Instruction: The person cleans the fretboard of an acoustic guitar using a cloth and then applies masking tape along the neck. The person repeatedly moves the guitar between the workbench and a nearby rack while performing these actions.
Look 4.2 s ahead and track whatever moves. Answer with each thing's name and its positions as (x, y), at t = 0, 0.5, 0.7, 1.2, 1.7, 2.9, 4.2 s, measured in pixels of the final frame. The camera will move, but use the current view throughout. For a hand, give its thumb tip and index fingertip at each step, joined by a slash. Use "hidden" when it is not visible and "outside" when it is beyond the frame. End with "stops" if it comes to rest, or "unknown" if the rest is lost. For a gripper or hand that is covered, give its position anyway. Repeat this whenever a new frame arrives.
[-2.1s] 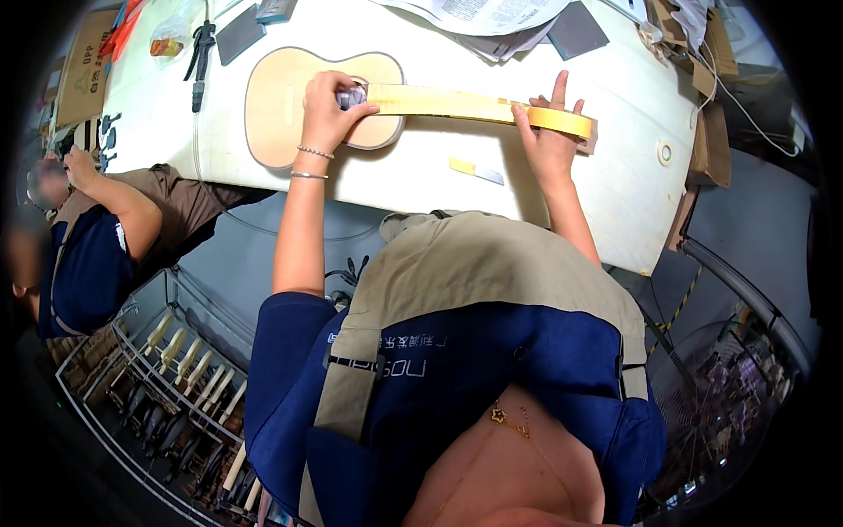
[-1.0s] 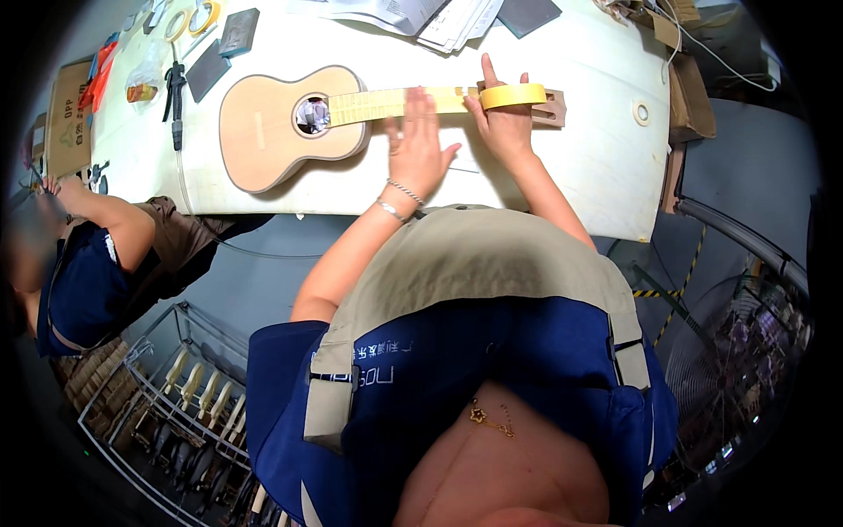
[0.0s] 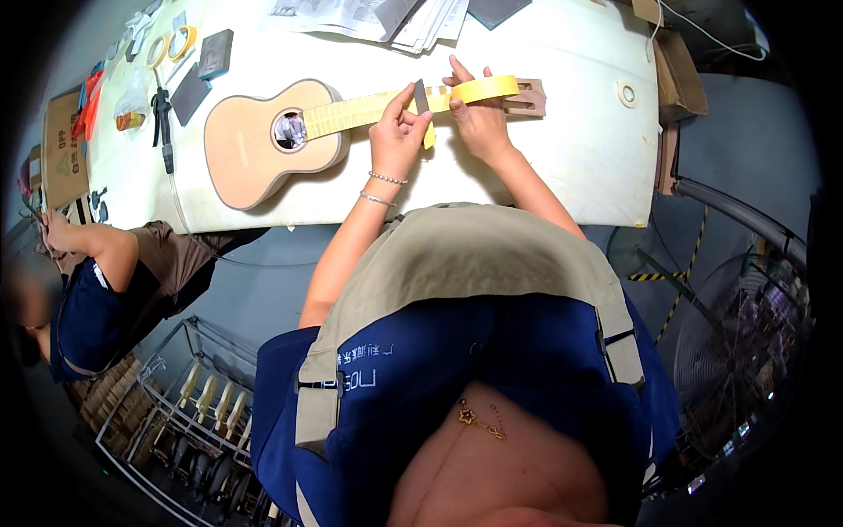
wooden guitar with taped fretboard: (316, 123) (316, 123) (316, 123) (316, 123) (324, 113) (471, 506) hidden
wooden guitar with taped fretboard: hidden hidden hidden hidden hidden (446, 509) (479, 516)
roll of yellow masking tape: (485, 90) (512, 48) (571, 58) stops
small blade with yellow handle: (424, 113) (421, 105) (434, 150) (425, 157) stops
left hand: (429, 117)/(410, 88) (424, 125)/(421, 97) (441, 153)/(442, 123) (439, 96)/(427, 54) (246, 145)/(197, 134) (500, 321)/(522, 309) (477, 322)/(494, 316)
right hand: (450, 100)/(452, 59) (498, 91)/(494, 85) (557, 67)/(563, 57) (479, 81)/(477, 72) (401, 105)/(383, 119) outside outside

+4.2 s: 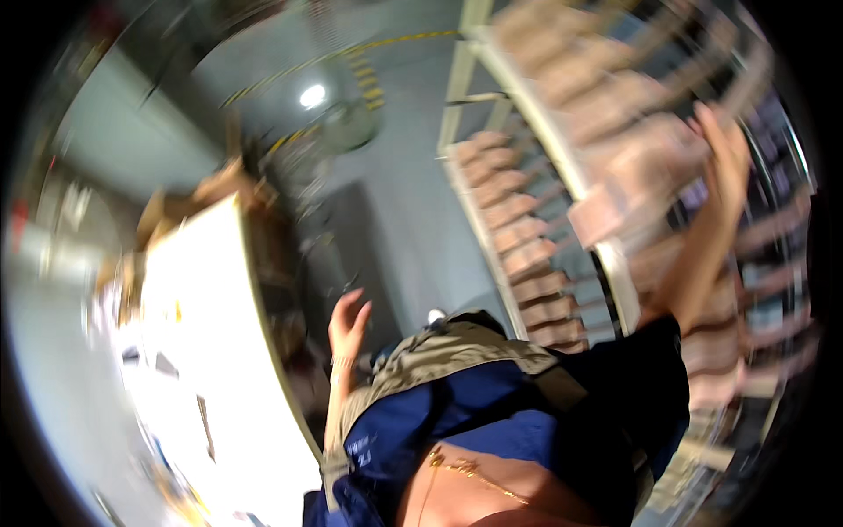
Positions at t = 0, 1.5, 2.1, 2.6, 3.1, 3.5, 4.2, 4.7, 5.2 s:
wooden guitar with taped fretboard: (652, 165) (239, 431) stops
sheet of newspaper: hidden (187, 419) (194, 416) (237, 403) (275, 447) (269, 442) (270, 433) (262, 442) (256, 438)
left hand: (369, 307)/(359, 292) (207, 399)/(203, 399) (205, 426)/(200, 414) (227, 404)/(207, 411) (264, 443)/(229, 450) (258, 437)/(232, 440) (260, 444)/(232, 434) (268, 436)/(258, 441) (268, 445)/(251, 447)
right hand: (703, 114)/(701, 111) (227, 372)/(242, 385) (187, 394)/(180, 399) (226, 411)/(237, 419) (225, 377)/(227, 377) (226, 380)/(230, 379) (229, 379)/(231, 377) (227, 379)/(230, 379) (243, 387)/(249, 388)

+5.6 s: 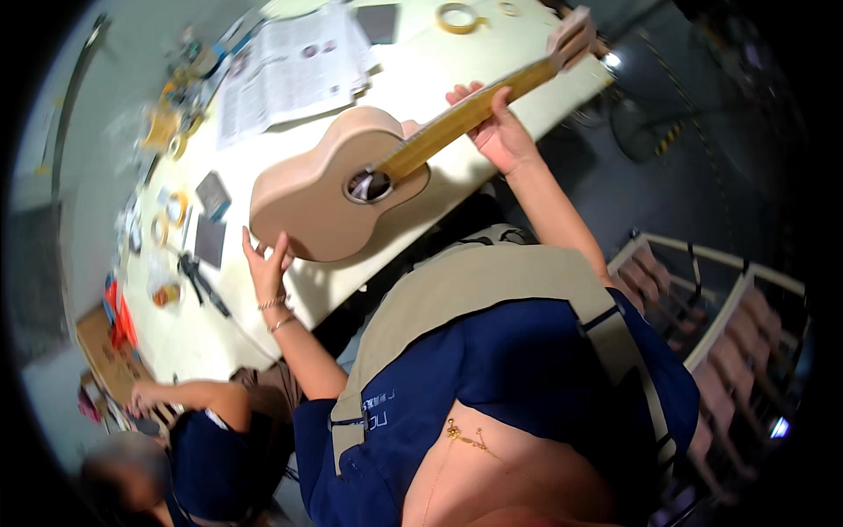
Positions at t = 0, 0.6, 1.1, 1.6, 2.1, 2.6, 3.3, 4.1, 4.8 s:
wooden guitar with taped fretboard: (393, 167) (679, 353) (674, 463) (677, 458) (677, 458) (677, 458) hidden hidden hidden
wooden guitar with taped fretboard: hidden (647, 474) (647, 474) (647, 474) (654, 482) (678, 320) (369, 179) (343, 182) (343, 182)
sheet of newspaper: (290, 72) (290, 72) (290, 72) (290, 72) (290, 72) (290, 72) (290, 72) (279, 66) (203, 55)
left hand: (293, 239)/(259, 227) (536, 252)/(549, 207) (609, 268)/(615, 246) (602, 264)/(607, 244) (596, 261)/(603, 248) (506, 179)/(507, 168) (275, 256)/(281, 251) (333, 104)/(327, 108) (202, 122)/(209, 107)
right hand: (505, 87)/(471, 85) (741, 385)/(742, 382) (687, 510)/(685, 509) (679, 496)/(673, 510) (670, 498)/(669, 502) (745, 323)/(743, 312) (444, 126)/(433, 128) (430, 81)/(413, 95) (356, 97)/(344, 69)

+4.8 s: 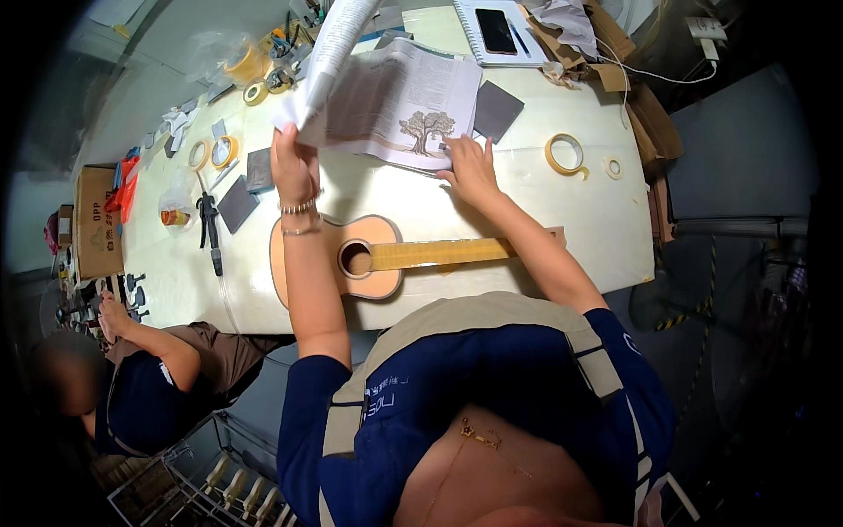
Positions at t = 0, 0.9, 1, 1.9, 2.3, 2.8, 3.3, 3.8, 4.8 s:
wooden guitar with taped fretboard: (379, 257) (379, 257) (379, 257) (379, 257) (379, 257) (379, 257) (379, 257) (376, 252) (550, 506)
sheet of newspaper: (327, 59) (370, 273) (358, 271) (351, 256) (363, 260) (361, 259) (355, 252) (353, 252) hidden
left hand: (290, 125)/(305, 110) (382, 278)/(375, 256) (360, 274)/(351, 255) (350, 258)/(340, 210) (353, 279)/(354, 260) (359, 280)/(360, 264) (362, 262)/(363, 261) (286, 253)/(285, 244) (452, 380)/(487, 353)
right hand: (439, 172)/(445, 141) (448, 250)/(447, 241) (456, 237)/(459, 229) (452, 221)/(462, 228) (454, 222)/(463, 228) (453, 220)/(463, 227) (452, 222)/(460, 226) (459, 253)/(457, 256) outside

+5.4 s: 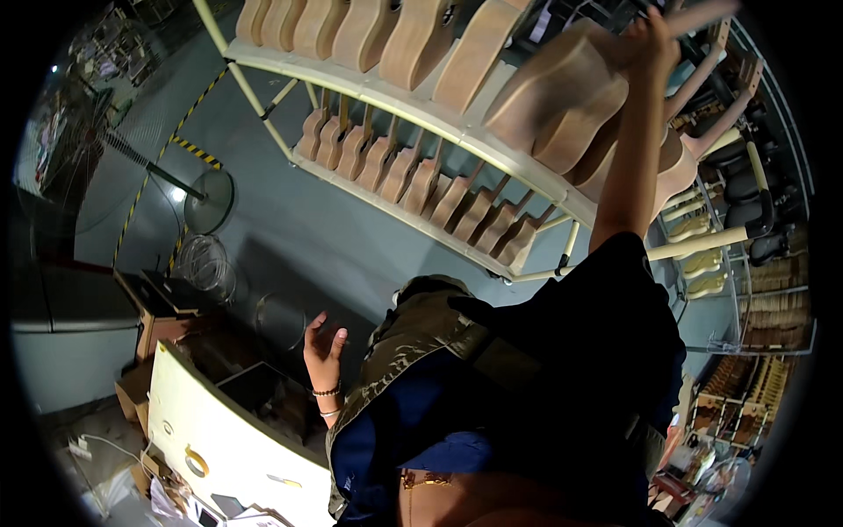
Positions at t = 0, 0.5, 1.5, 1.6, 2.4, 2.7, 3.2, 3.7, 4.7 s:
wooden guitar with taped fretboard: (560, 76) (527, 72) hidden hidden hidden hidden hidden hidden hidden
wooden guitar with taped fretboard: (586, 119) (586, 119) (342, 256) (257, 351) (325, 519) stops
left hand: (343, 331)/(324, 316) (367, 325)/(350, 313) (311, 394)/(295, 384) (288, 436)/(278, 426) (295, 519)/(285, 525) (289, 513)/(288, 511) (281, 512)/(296, 520) outside outside
right hand: (655, 17)/(645, 14) (571, 2)/(575, 7) (395, 69)/(374, 81) (215, 205)/(216, 214) (281, 485)/(303, 486) (248, 486)/(259, 489) (264, 519)/(263, 518) (278, 505)/(275, 508) (275, 501)/(268, 502)

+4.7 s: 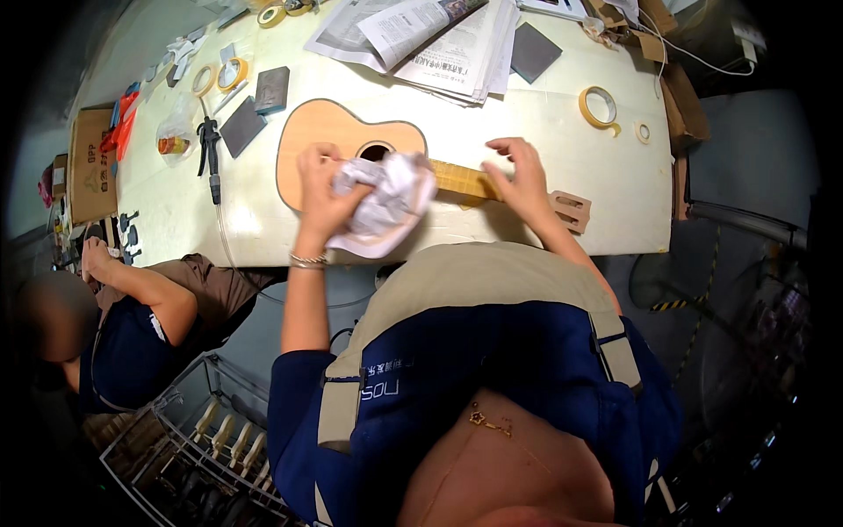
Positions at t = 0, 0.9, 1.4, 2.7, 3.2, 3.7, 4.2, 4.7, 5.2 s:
wooden guitar with taped fretboard: (395, 152) (395, 152) (395, 152) (330, 277) (404, 489) outside (424, 524) (424, 524) hidden
wooden guitar with taped fretboard: hidden hidden hidden hidden outside outside outside outside (355, 463)
sheet of newspaper: (382, 202) (373, 176) (379, 160) hidden hidden hidden hidden hidden hidden
left hand: (369, 191)/(361, 170) (364, 158)/(375, 121) (384, 186)/(383, 157) (243, 302)/(197, 309) outside outside outside outside (311, 505)/(272, 517)
right hand: (486, 159)/(495, 146) (479, 158)/(485, 163) (479, 157)/(483, 161) (497, 210)/(493, 211) (414, 289)/(412, 288) (400, 393)/(400, 392) (389, 380)/(388, 377) (414, 376)/(413, 373) (442, 389)/(440, 392)

